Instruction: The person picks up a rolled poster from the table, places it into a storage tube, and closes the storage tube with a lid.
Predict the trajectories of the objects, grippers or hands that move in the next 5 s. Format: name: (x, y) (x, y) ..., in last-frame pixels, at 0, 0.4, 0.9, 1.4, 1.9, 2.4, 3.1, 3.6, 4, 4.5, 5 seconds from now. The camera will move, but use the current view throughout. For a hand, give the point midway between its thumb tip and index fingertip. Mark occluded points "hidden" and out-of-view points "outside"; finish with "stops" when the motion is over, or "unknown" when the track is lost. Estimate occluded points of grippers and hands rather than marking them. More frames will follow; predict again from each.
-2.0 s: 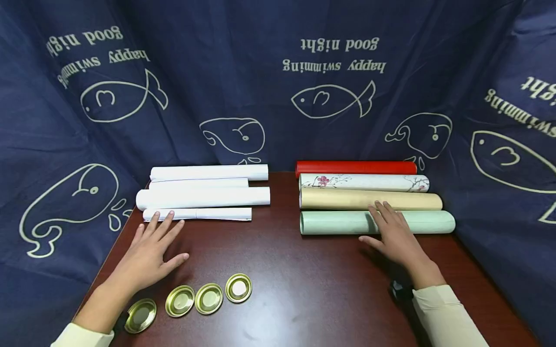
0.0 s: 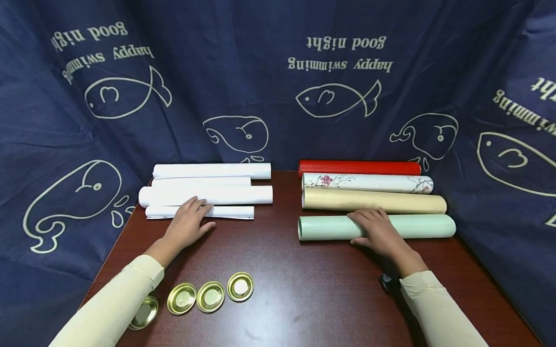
mint green storage tube: (376, 227) (375, 228) (377, 230) (377, 232) (376, 232) (372, 233) (359, 238) (360, 240) (365, 242) (365, 243) (360, 243)
rolled white poster: (200, 212) (200, 213) (197, 215) (200, 226) (206, 228) (216, 231) (238, 237) (249, 238) (256, 240) (256, 241) (266, 244)
left hand: (218, 215) (214, 212) (212, 215) (216, 224) (224, 227) (234, 231) (258, 237) (269, 239) (244, 242) (223, 242) (249, 243)
right hand: (355, 228) (354, 230) (354, 231) (352, 232) (351, 233) (347, 237) (338, 240) (337, 242) (342, 243) (342, 244) (336, 245)

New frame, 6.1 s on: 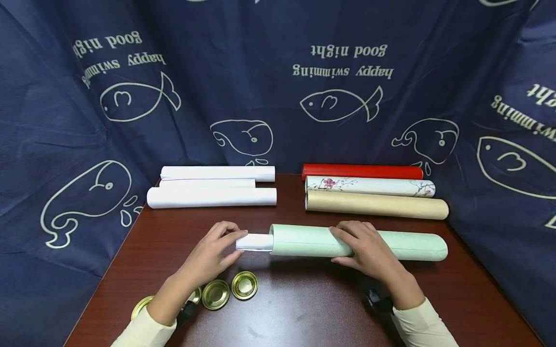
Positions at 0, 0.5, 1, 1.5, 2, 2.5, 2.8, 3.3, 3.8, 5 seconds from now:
mint green storage tube: (358, 243) (356, 244) (357, 244) (355, 243) (354, 243) (353, 244) (352, 245) (349, 247) (351, 246) (381, 224)
gold metal lid: (244, 285) (244, 285) (244, 285) (245, 284) (245, 284) (245, 263) (248, 253) (260, 242) (264, 244) (305, 220)
left hand: (250, 244) (268, 247) (265, 254) (258, 285) (256, 287) (257, 265) (259, 252) (269, 243) (273, 246) (223, 206)
right hand: (335, 246) (334, 246) (337, 246) (336, 245) (336, 244) (335, 245) (334, 246) (330, 248) (331, 250) (359, 223)

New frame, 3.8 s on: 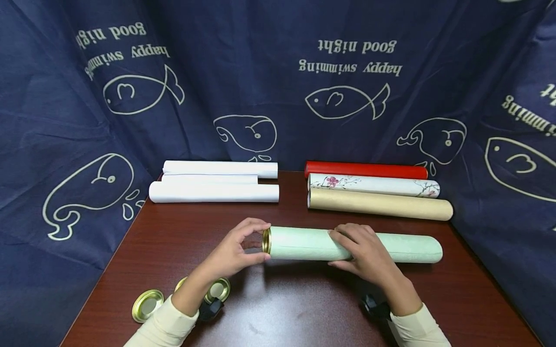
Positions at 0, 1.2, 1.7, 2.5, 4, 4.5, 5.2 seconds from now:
mint green storage tube: (354, 246) (385, 223) stops
beige storage tube: (380, 204) (380, 204) (380, 204) (379, 199) (372, 200) stops
gold metal lid: (267, 242) (308, 218) stops
left hand: (275, 244) (226, 203) (219, 187) (220, 189) (223, 204) stops
right hand: (334, 249) (362, 222) (364, 218) (367, 197) (355, 200) stops

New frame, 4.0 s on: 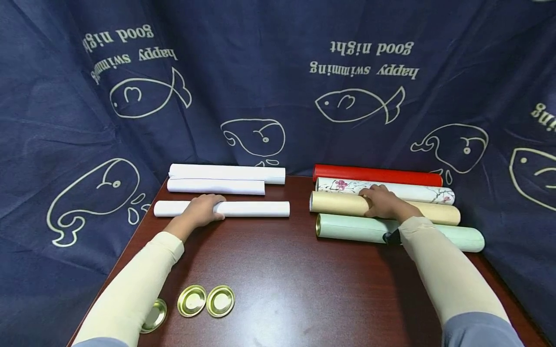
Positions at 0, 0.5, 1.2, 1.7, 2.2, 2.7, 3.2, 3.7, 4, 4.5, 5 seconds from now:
beige storage tube: (385, 208) (384, 207) (382, 207) (379, 195) (386, 187) (406, 204) (405, 229) (400, 239) (397, 243) (390, 245) (379, 246)
rolled white poster: (222, 209) (223, 208) (222, 209) (223, 209) (223, 212) (223, 216) (222, 218) (219, 221) (224, 225) (242, 233) (267, 241)
left hand: (229, 209) (229, 208) (229, 210) (229, 210) (230, 214) (227, 218) (226, 221) (221, 229) (227, 233) (247, 241) (277, 248)
right hand: (366, 207) (366, 205) (365, 206) (366, 195) (371, 186) (384, 202) (385, 226) (381, 239) (378, 242) (370, 245) (358, 248)

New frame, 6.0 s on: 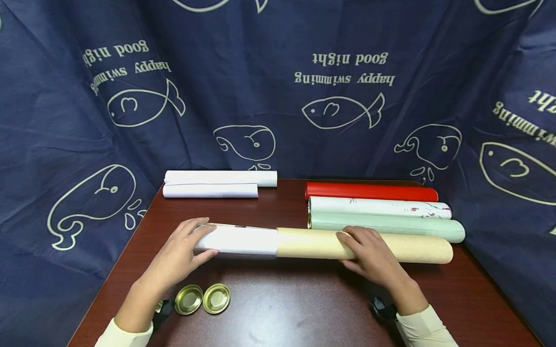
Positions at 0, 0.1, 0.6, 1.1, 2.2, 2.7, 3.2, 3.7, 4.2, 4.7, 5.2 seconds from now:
beige storage tube: (365, 246) (364, 246) (362, 247) (364, 248) (354, 250) (356, 251) (356, 251) (355, 253) (355, 254) (350, 256) (347, 257)
gold metal lid: (216, 298) (216, 298) (216, 298) (216, 298) (216, 298) (216, 298) (216, 298) (216, 297) (219, 297) (241, 261) (257, 255)
left hand: (220, 241) (222, 241) (251, 248) (235, 236) (272, 249) (277, 251) (250, 256) (233, 292) (230, 301) (253, 261) (266, 254)
right hand: (345, 248) (344, 248) (342, 250) (343, 252) (337, 254) (339, 255) (339, 254) (338, 254) (339, 256) (335, 259) (331, 262)

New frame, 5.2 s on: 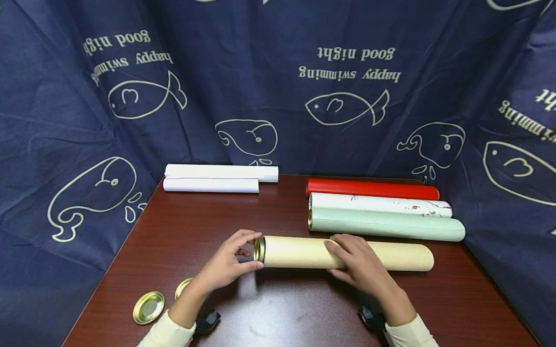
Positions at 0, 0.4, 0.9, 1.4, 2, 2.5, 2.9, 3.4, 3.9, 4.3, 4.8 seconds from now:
beige storage tube: (348, 254) (346, 255) (347, 255) (366, 246) (390, 240) (386, 227) (385, 221) stops
white floral storage tube: (381, 205) (381, 205) (381, 205) (381, 205) (381, 205) (381, 205) (381, 205) (381, 205) (381, 205) (364, 184) (343, 183)
rolled white poster: (211, 185) (211, 185) (211, 185) (211, 185) (211, 185) (211, 185) (211, 185) (211, 185) (211, 184) (208, 190) (205, 198)
gold metal lid: (259, 251) (259, 253) (261, 253) (285, 242) (310, 236) (312, 224) (312, 218) stops
left hand: (268, 250) (268, 251) (271, 254) (251, 238) (213, 215) (215, 204) (217, 205) (216, 191) (219, 184) (216, 190) (211, 199)
right hand: (332, 259) (331, 260) (331, 260) (348, 249) (371, 241) (370, 225) (369, 221) (367, 207) (359, 183) (349, 184) (326, 181)

